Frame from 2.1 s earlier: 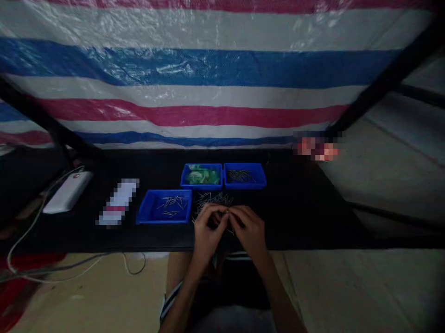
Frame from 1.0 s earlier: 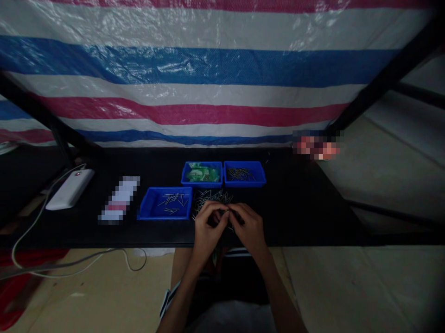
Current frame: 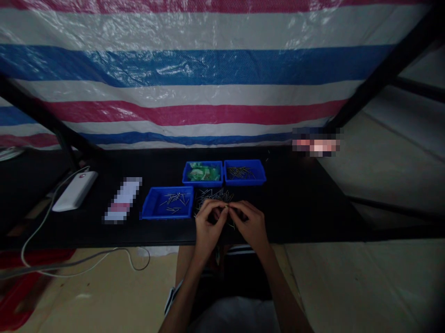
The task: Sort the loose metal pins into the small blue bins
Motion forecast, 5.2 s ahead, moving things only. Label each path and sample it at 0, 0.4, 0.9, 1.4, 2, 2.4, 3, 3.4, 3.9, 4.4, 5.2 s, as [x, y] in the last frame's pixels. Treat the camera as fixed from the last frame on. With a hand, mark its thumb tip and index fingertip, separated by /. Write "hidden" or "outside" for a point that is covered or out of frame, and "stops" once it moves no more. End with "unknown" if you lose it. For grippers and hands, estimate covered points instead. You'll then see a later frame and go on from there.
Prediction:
thin metal pin: [228, 205] [228, 204] [244, 173] hidden hidden hidden hidden hidden hidden hidden hidden
thin metal pin: hidden hidden hidden hidden [234, 213] [239, 202] [226, 208] [230, 209] stops
right hand: [231, 209]/[226, 207] [231, 208]/[229, 208] [247, 176]/[246, 173] [239, 227]/[238, 211] [236, 216]/[236, 208] [240, 203]/[242, 202] [228, 211]/[228, 212] stops

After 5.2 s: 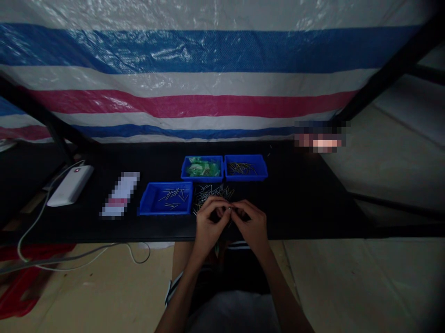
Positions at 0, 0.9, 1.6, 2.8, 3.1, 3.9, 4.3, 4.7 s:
left hand: [230, 208]/[232, 207] [219, 201]/[222, 197] [218, 201]/[222, 196] [225, 204]/[226, 205] [223, 204]/[226, 203] stops
right hand: [231, 209]/[228, 208] [248, 180]/[248, 180] [238, 220]/[237, 221] [226, 204]/[224, 202] [225, 205]/[221, 201] [226, 205]/[225, 205] [227, 204]/[223, 201] [227, 204]/[222, 200]

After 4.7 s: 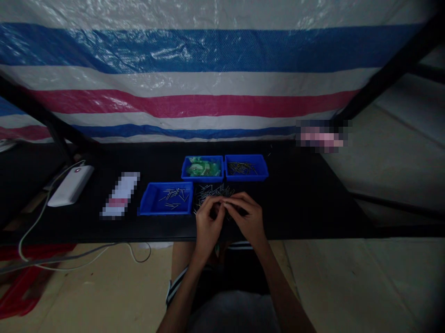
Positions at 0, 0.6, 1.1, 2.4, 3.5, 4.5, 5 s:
thin metal pin: hidden hidden hidden hidden hidden [218, 218] [223, 201]
left hand: [224, 204]/[227, 201] [223, 203]/[226, 201] [224, 204]/[227, 204] [220, 200]/[225, 200] [213, 199]/[222, 201] [210, 200]/[220, 201] [221, 203]/[225, 202]
right hand: [227, 204]/[222, 200] [227, 204]/[221, 200] [227, 204]/[223, 202] [236, 214]/[233, 207] [226, 219]/[221, 218] [222, 221]/[217, 220] [225, 204]/[223, 203]

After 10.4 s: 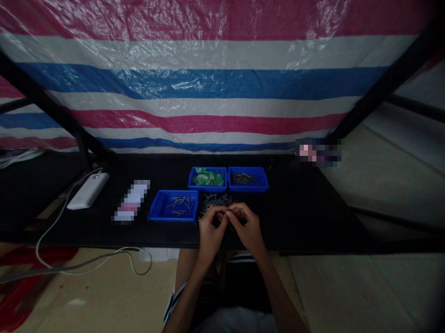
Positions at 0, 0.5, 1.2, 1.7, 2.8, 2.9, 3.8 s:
thin metal pin: [227, 211] [227, 210] [229, 202] hidden hidden hidden hidden
thin metal pin: hidden hidden hidden hidden [230, 204] [227, 204] [222, 207]
left hand: [227, 213]/[229, 211] [227, 213]/[228, 212] [226, 211]/[227, 207] [220, 208]/[224, 208] [226, 210]/[230, 202] stops
right hand: [228, 212]/[229, 210] [229, 212]/[229, 210] [233, 202]/[232, 200] [241, 198]/[238, 197] [235, 206]/[234, 206] [232, 205]/[231, 206] [224, 209]/[221, 206]

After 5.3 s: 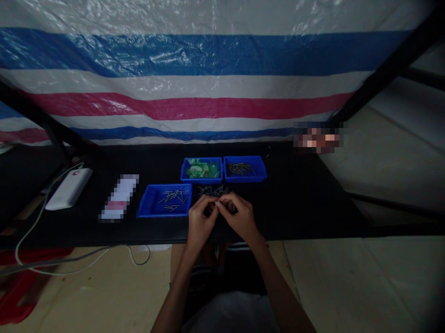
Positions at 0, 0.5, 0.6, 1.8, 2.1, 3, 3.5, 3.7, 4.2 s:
thin metal pin: [216, 202] [216, 202] [216, 202] [216, 202] [217, 201] [216, 202] [216, 202] [225, 193] hidden
right hand: [220, 203]/[220, 204] [219, 203]/[219, 204] [219, 203]/[219, 204] [220, 203]/[219, 204] [220, 203]/[219, 203] [220, 203]/[219, 204] [220, 203]/[219, 205] [229, 197]/[227, 197] [250, 185]/[250, 184]

